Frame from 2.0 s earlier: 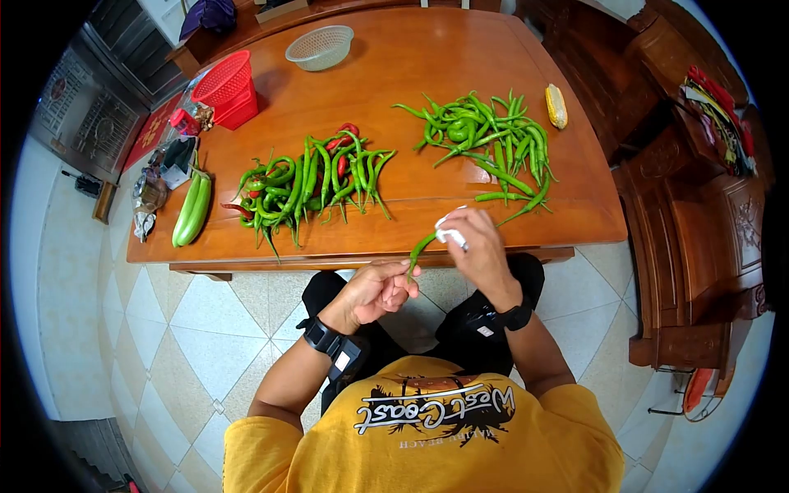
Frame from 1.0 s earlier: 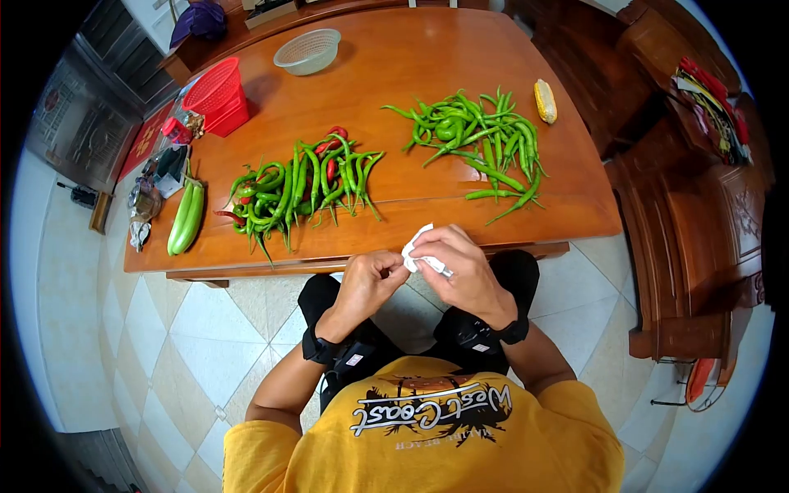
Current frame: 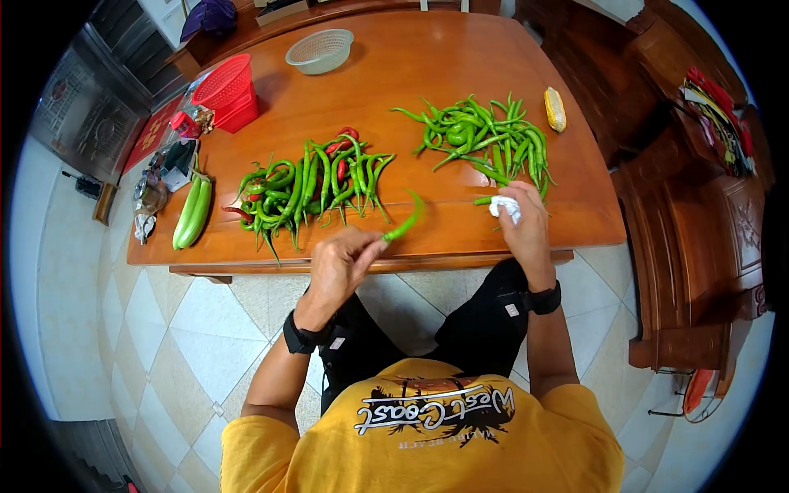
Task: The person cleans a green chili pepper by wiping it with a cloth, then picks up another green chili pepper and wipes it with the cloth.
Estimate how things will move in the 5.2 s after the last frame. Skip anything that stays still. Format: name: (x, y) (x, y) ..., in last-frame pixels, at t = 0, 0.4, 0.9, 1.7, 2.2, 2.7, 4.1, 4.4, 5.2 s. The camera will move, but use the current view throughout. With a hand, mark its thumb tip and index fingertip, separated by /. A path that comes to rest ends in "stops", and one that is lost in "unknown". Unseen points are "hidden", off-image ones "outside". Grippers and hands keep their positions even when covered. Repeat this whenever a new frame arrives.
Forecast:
white cloth: (505, 207) (511, 197) (517, 186) (462, 226) (455, 227) (445, 238) (428, 256) (458, 226) (463, 225)
green chili pepper: (412, 218) (362, 191) stops
green chili pepper: (497, 176) (498, 171) (494, 169) (441, 217) (435, 244) (429, 251) (434, 248) (436, 247) (444, 246)
left hand: (380, 245)/(376, 237) (333, 200)/(321, 182) (355, 215)/(348, 200) (431, 250)/(429, 260) (425, 274)/(426, 281) (423, 274)/(426, 284) (425, 276)/(418, 280) (422, 281)/(412, 282) (426, 278)/(424, 282)
right hand: (503, 208)/(504, 191) (511, 198)/(514, 174) (511, 181)/(511, 161) (453, 221)/(460, 193) (451, 228)/(451, 214) (441, 242)/(437, 226) (429, 261)/(423, 244) (455, 230)/(453, 214) (462, 231)/(457, 212)

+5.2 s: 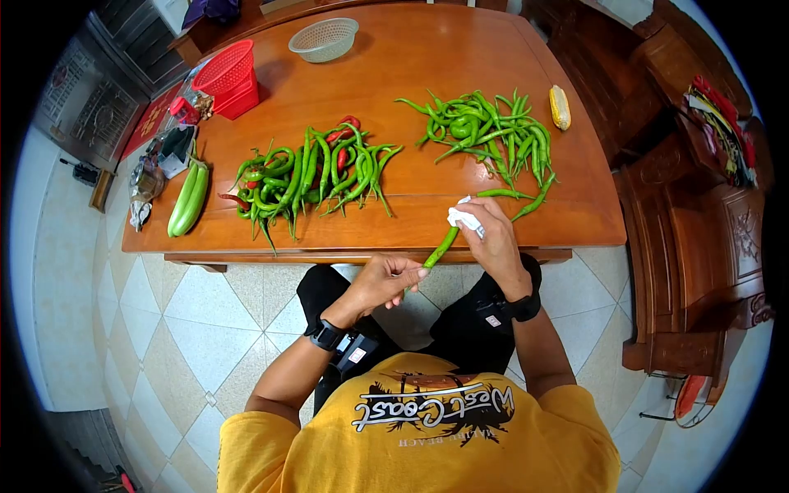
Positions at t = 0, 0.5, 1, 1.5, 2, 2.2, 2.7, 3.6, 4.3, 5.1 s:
white cloth: (465, 219) (438, 249) (446, 243) (447, 245) (450, 241) (454, 234) (464, 224) (462, 228) (470, 222) (456, 228)
green chili pepper: (449, 239) (442, 238) (440, 251) (439, 253) (439, 251) (440, 246) stops
right hand: (463, 225)/(460, 206) (439, 255)/(432, 238) (443, 249)/(438, 231) (443, 251)/(439, 234) (447, 248)/(443, 230) (449, 240)/(446, 223) (460, 229)/(458, 211) (458, 231)/(457, 216) (467, 224)/(467, 210) (451, 234)/(450, 216)

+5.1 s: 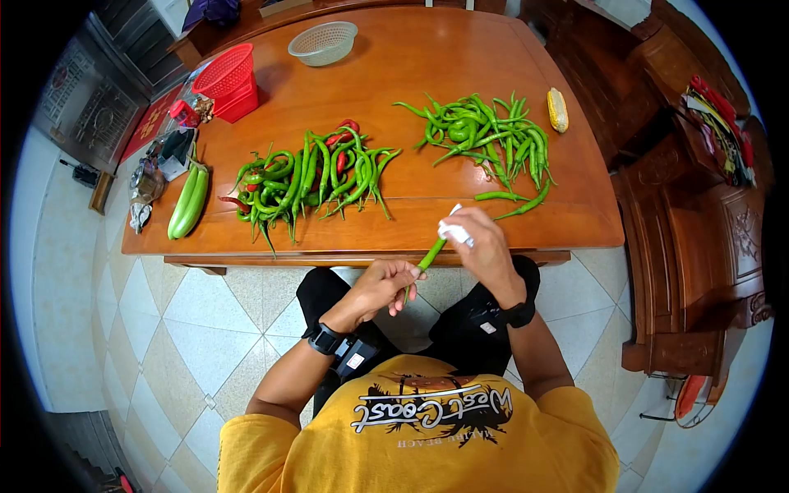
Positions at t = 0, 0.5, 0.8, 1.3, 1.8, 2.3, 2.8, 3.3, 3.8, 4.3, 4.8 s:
white cloth: (454, 230) (455, 227) (463, 222) (432, 257) (428, 255) (443, 224) (434, 236) (447, 220) (431, 258) (440, 247) (431, 267)
green chili pepper: (439, 245) (439, 243) (442, 240) (437, 238) (436, 238) (430, 238) (424, 239) (423, 234) (426, 234) (425, 246) (422, 245)
right hand: (449, 236)/(448, 219) (452, 232)/(450, 216) (459, 227)/(457, 212) (428, 259)/(426, 245) (425, 256)/(422, 245) (440, 225)/(438, 213) (431, 241)/(427, 228) (445, 224)/(443, 209) (424, 264)/(422, 247) (434, 248)/(435, 236) (424, 266)/(423, 256)

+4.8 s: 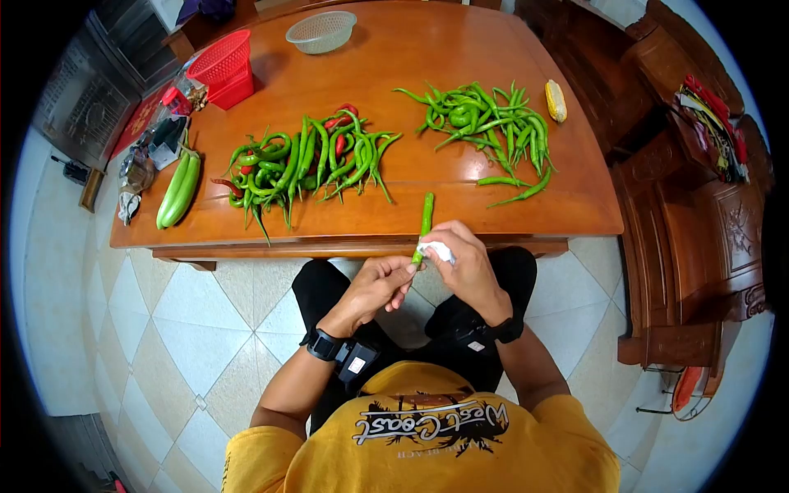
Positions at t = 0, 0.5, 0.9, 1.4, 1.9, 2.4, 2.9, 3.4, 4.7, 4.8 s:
white cloth: (436, 250) (440, 239) (437, 227) (446, 216) (446, 216) (426, 241) (457, 213) (457, 213) (434, 239) (428, 246)
green chili pepper: (425, 228) (426, 231) (424, 230) (426, 227) (427, 235) (434, 234) (435, 233) (434, 233) (442, 230) (442, 232)
left hand: (415, 265)/(424, 273) (407, 262)/(419, 273) (402, 258)/(416, 268) (408, 258)/(416, 266) (412, 264)/(409, 265) (413, 256)/(414, 266) (410, 256)/(416, 270) (410, 255)/(411, 252) stops
right hand: (428, 250)/(427, 238) (433, 239)/(432, 226) (430, 227)/(430, 214) (437, 217)/(437, 203) (438, 216)/(437, 203) (416, 243)/(415, 230) (447, 213)/(447, 201) (449, 214)/(449, 202) (428, 241)/(426, 227) (424, 248)/(421, 232)

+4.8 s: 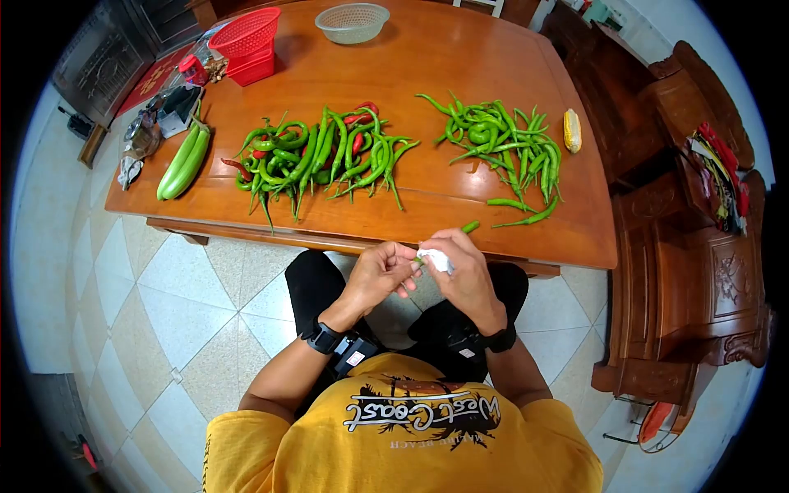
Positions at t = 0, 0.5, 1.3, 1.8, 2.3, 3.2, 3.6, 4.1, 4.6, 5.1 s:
white cloth: (434, 259) (463, 238) (467, 237) (461, 243) (513, 232) (476, 255) (461, 277) (452, 284) (448, 248) (446, 263)
green chili pepper: (448, 246) (444, 250) (445, 247) (444, 251) (417, 195) (376, 148) stops
green chili pepper: (542, 216) (542, 216) (542, 216) (542, 216) (545, 213) (524, 223) (499, 241) (461, 247) (447, 248) (448, 253)
left hand: (416, 263)/(417, 258) (418, 267)/(423, 271) (424, 273)/(426, 275) (423, 277)/(426, 271) (388, 230)/(394, 226) (382, 224)/(390, 225) (422, 244)/(433, 256) (429, 267)/(439, 267) (425, 267)/(432, 264) (423, 271)/(430, 269)
right hand: (429, 260)/(429, 245) (454, 234)/(456, 223) (459, 235)/(460, 223) (454, 242)/(454, 229) (510, 229)/(512, 219) (471, 258)/(468, 244) (451, 278)/(447, 264) (438, 278)/(432, 263) (449, 252)/(448, 226) (441, 263)/(437, 253)

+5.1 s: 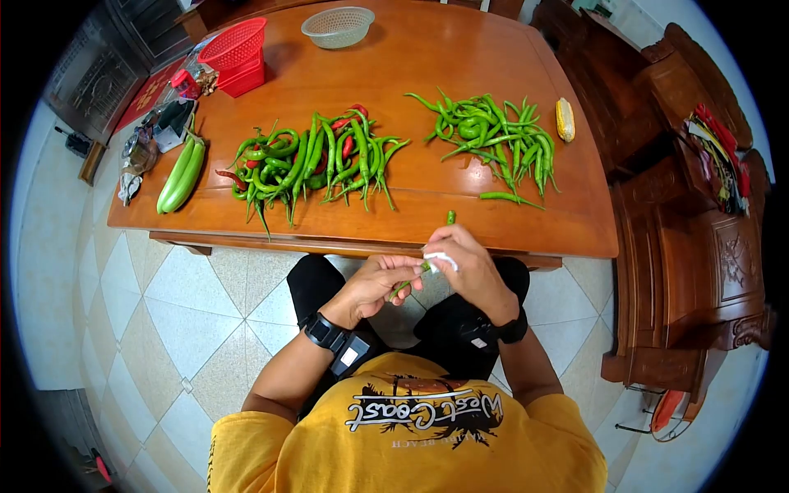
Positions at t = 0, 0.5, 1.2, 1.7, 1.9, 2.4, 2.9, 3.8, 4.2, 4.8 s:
white cloth: (440, 260) (445, 249) (431, 265) (455, 237) (452, 248) (450, 243) (459, 241) (470, 238) (458, 245) (468, 240)
right hand: (435, 261)/(430, 251) (438, 254)/(435, 235) (430, 266)/(422, 255) (450, 234)/(447, 223) (442, 244)/(439, 236) (443, 244)/(441, 233) (450, 240)/(448, 231) (465, 234)/(462, 225) (453, 241)/(451, 231) (462, 236)/(458, 227)

